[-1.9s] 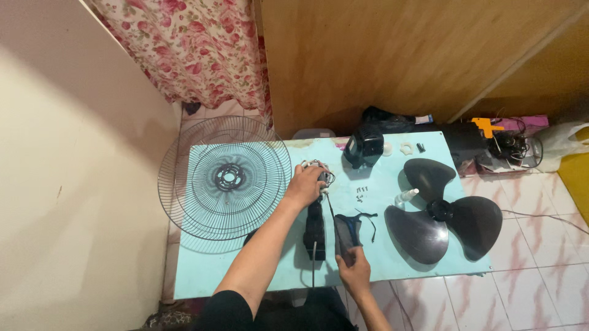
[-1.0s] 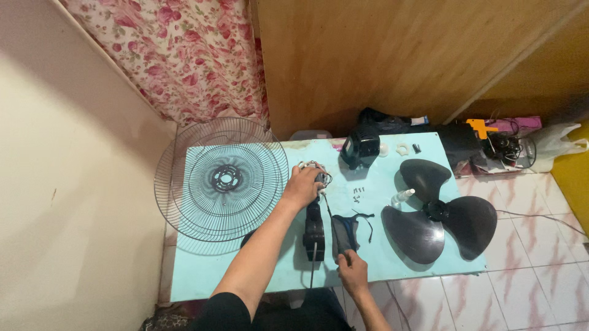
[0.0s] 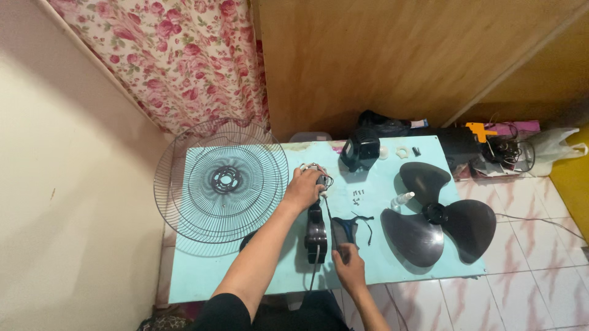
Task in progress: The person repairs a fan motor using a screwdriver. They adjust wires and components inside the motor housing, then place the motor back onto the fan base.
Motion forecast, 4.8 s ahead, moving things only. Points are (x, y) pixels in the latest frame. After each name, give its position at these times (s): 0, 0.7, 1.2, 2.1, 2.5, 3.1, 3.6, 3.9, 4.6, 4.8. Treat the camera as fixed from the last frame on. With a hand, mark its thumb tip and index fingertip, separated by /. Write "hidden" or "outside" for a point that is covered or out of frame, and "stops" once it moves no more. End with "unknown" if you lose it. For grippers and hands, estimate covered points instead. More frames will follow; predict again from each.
red-handled screwdriver: (335, 239) (353, 229) (361, 232) stops
small metal screw: hidden hidden hidden (325, 195) (325, 196) (332, 196) (359, 198) stops
right hand: (334, 253)/(339, 249) (340, 224)/(342, 218) (326, 201)/(325, 202) (326, 199)/(329, 200) (327, 201)/(331, 201) (334, 203)/(338, 204) (362, 202)/(368, 206) (359, 202)/(365, 203) (312, 224)/(329, 214) (311, 222)/(325, 215)

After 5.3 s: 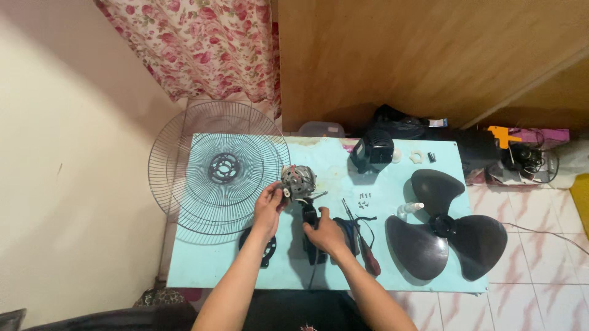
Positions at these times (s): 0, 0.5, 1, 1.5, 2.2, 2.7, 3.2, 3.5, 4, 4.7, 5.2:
fan motor with black stand: (307, 210) (306, 208) (305, 205) (305, 205) (306, 203) (312, 208) (312, 209) (314, 208) (316, 220) (318, 219) (310, 217)
small grey and white motor gearbox: (284, 193) (269, 213) (275, 215) (240, 246) (224, 254) stops
left hand: (278, 189)/(279, 182) (264, 212)/(265, 206) (267, 219)/(270, 206) (244, 249)/(240, 235) (212, 220)/(203, 223) (211, 217)/(202, 210) (214, 217)/(204, 211) (211, 216)/(203, 218) (272, 215)/(273, 218) (301, 187)/(292, 190) (317, 223)/(305, 218)
right hand: (306, 225)/(321, 211) (302, 224)/(319, 215) (292, 225)/(299, 207) (273, 244)/(279, 230) (297, 223)/(321, 207) (309, 226)/(327, 216) (306, 228)/(325, 215) (308, 228)/(325, 216) (312, 239)/(329, 228) (316, 238)/(326, 228) (309, 233)/(321, 225)

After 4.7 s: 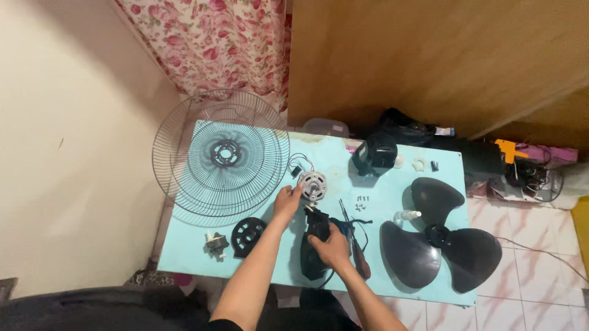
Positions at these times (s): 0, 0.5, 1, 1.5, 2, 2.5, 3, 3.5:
fan motor with black stand: (315, 218) (307, 215) (297, 218) (297, 215) (310, 213) (313, 210) (314, 209) (308, 216)
left hand: (300, 184)/(292, 187) (313, 222)/(301, 216) (299, 226)/(301, 225) (312, 227)/(298, 221) (318, 230)/(307, 213) (316, 218)/(318, 217) (311, 210)/(313, 211) (307, 220)/(306, 217)
right hand: (310, 237)/(322, 228) (304, 231)/(317, 224) (300, 237)/(310, 224) (299, 244)/(311, 228) (301, 246)/(318, 224) (329, 228)/(334, 220) (318, 240)/(316, 226) (305, 247)/(307, 236)

